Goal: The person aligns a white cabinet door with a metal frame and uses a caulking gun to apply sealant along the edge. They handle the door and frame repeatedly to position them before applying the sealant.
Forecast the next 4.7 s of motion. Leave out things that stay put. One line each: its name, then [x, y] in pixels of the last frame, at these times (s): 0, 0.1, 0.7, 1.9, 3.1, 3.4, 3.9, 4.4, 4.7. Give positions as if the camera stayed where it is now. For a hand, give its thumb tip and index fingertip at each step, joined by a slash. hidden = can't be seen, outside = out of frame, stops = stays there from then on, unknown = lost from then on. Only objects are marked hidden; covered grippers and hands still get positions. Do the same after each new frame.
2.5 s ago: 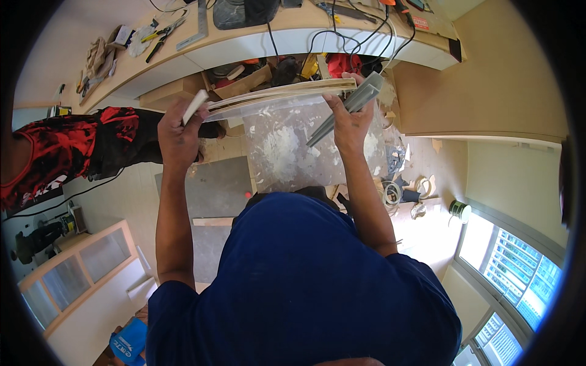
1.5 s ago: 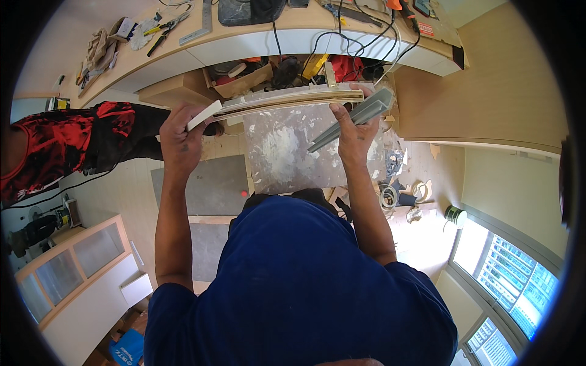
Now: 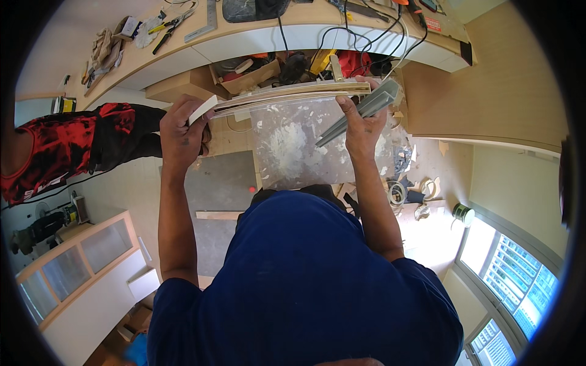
white cabinet door panel: [291, 94] [291, 95] [291, 93] [291, 93] [283, 92] [282, 90] [283, 102] [285, 93] [280, 98]
grey metal frame profile: [361, 111] [361, 112] [360, 109] [358, 109] [354, 106] [356, 106] [365, 86] [369, 79] [367, 91]
thin white edging strip: [202, 110] [202, 111] [202, 106] [202, 111] [221, 104] [231, 88] [212, 81] [243, 75] [254, 72]
left hand: [210, 111]/[208, 105] [210, 111]/[209, 105] [210, 105]/[210, 101] [211, 109]/[209, 106] [214, 108]/[215, 96] [201, 96]/[202, 92] [222, 95]/[223, 97] [229, 89]/[229, 90] [220, 99]/[224, 97]
right hand: [337, 96]/[362, 79] [337, 96]/[362, 80] [336, 94]/[361, 76] [342, 86]/[358, 77] [346, 75]/[361, 71] [346, 81]/[360, 73] [346, 84]/[369, 73] [346, 83]/[370, 68] [339, 79]/[362, 64]

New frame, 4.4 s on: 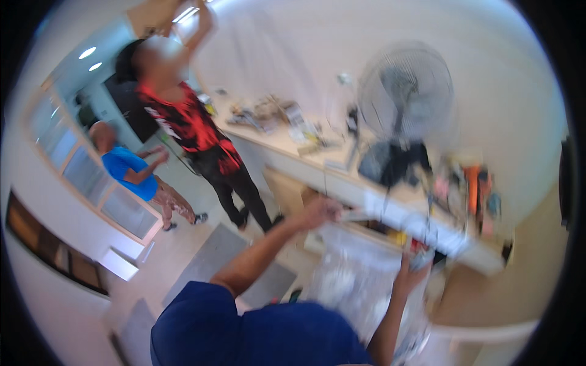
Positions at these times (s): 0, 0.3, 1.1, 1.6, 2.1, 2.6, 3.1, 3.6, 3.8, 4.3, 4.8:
grey metal frame profile: [421, 256] [416, 261] [414, 264] stops
thin white edging strip: [353, 216] [361, 219] [340, 217] [338, 225] [339, 223] [335, 213] [337, 223] [338, 215] [337, 221] [343, 218] [343, 219]
left hand: [340, 219]/[339, 219] [334, 221]/[335, 221] [330, 219]/[337, 214] [326, 222]/[338, 216] [327, 220]/[339, 216] [330, 216]/[335, 212] [324, 218]/[336, 216] [331, 224]/[339, 211] [339, 221]/[339, 215] stops
right hand: [406, 253]/[425, 249] [404, 247]/[421, 243] [403, 249]/[419, 242] [408, 242]/[418, 243] [408, 238]/[420, 243] [407, 238]/[421, 243] [407, 242]/[420, 241] [403, 248]/[417, 244] stops

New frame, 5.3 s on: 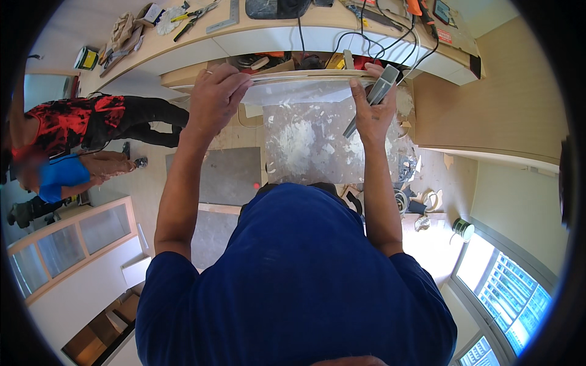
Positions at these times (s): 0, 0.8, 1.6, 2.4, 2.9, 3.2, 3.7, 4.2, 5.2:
grey metal frame profile: [374, 98] [374, 98] [371, 100] [372, 98] [372, 100] [371, 99] [377, 109] [381, 108] [375, 106]
left hand: [249, 84]/[247, 78] [303, 81]/[303, 77] [280, 88]/[288, 75] [257, 86]/[257, 82] [254, 85]/[253, 78] [254, 97]/[253, 85] [253, 113]/[251, 93] [241, 112]/[238, 92] [239, 96]/[239, 85]
right hand: [352, 79]/[368, 69] [352, 84]/[369, 70] [356, 84]/[367, 78] [355, 85]/[366, 78] [356, 84]/[366, 77] [356, 82]/[366, 76] [358, 89]/[379, 79] [360, 91]/[382, 82] [365, 79]/[388, 74]

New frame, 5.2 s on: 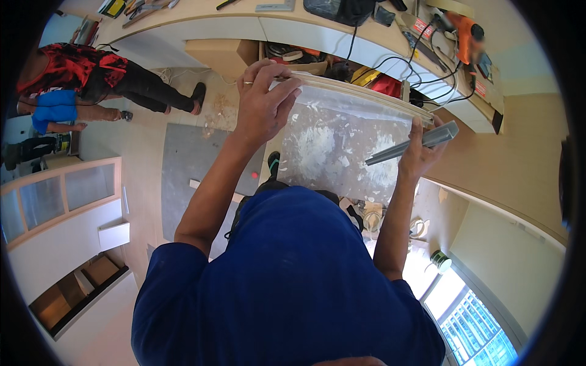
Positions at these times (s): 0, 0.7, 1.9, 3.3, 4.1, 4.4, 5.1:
white cabinet door panel: [348, 98] [350, 99] [354, 101] [323, 172] [332, 125] [335, 114] [341, 106]
grey metal frame profile: [415, 143] [416, 139] [412, 131] [243, 184] [296, 76] [299, 55] [318, 58]
left hand: [293, 93]/[299, 82] [286, 97]/[298, 81] [393, 156]/[396, 134] [257, 173]/[258, 167] [291, 100]/[295, 81] [294, 83]/[293, 67] [301, 75]/[311, 47]
right hand: [415, 117]/[433, 118] [411, 115]/[429, 114] [409, 125]/[423, 103] [379, 197]/[385, 190] [404, 118]/[408, 114] [406, 108]/[410, 106] [413, 112]/[427, 113]

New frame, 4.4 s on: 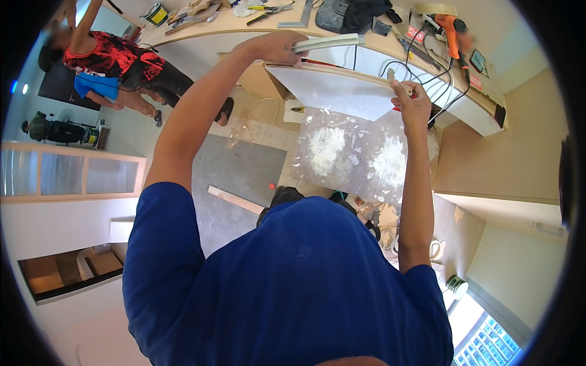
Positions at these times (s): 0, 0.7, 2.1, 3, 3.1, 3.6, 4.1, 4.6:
white cabinet door panel: [334, 90] [338, 83] [344, 84] [341, 79] [339, 79] [334, 80] stops
grey metal frame profile: [304, 45] [318, 47] [306, 70] [300, 45] [292, 45] [295, 50] [287, 47] [276, 49]
left hand: [301, 65]/[301, 54] [305, 58]/[313, 40] [305, 72]/[306, 62] [291, 48]/[300, 37] [284, 49]/[294, 36] [289, 56]/[293, 41] [286, 54]/[288, 41] [273, 54]/[281, 41]
right hand: [393, 81]/[400, 85] [400, 85]/[413, 86] [396, 75]/[412, 73] [396, 81]/[406, 81] [396, 81]/[407, 81] [369, 81]/[366, 66] [342, 73]/[338, 60] [348, 60]/[348, 50]

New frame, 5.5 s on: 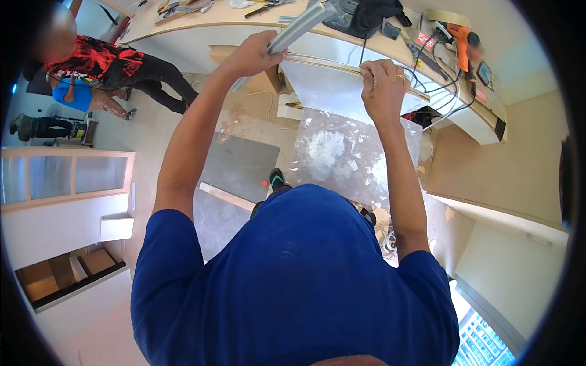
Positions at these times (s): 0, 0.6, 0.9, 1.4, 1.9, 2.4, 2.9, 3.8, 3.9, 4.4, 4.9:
grey metal frame profile: [279, 43] [268, 46] [265, 50] [263, 60] [261, 75] [255, 75] [257, 72] [257, 77] [256, 75] [256, 78] [259, 69]
left hand: [282, 56]/[281, 50] [276, 66]/[275, 62] [275, 68]/[274, 65] [279, 73]/[278, 69] [280, 80]/[275, 75] [273, 80]/[270, 75] [273, 78]/[270, 74] [276, 83]/[271, 77] [276, 82]/[272, 76] [274, 80]/[272, 73] [278, 77]/[274, 75]
right hand: [364, 72]/[362, 68] [364, 82]/[363, 80] [365, 92]/[359, 86] [369, 95]/[361, 88] [370, 105]/[371, 96] [388, 108]/[388, 106] [394, 112]/[395, 109] [394, 117]/[395, 114] [395, 116]/[395, 112] [394, 119]/[396, 110] [388, 116]/[387, 105]

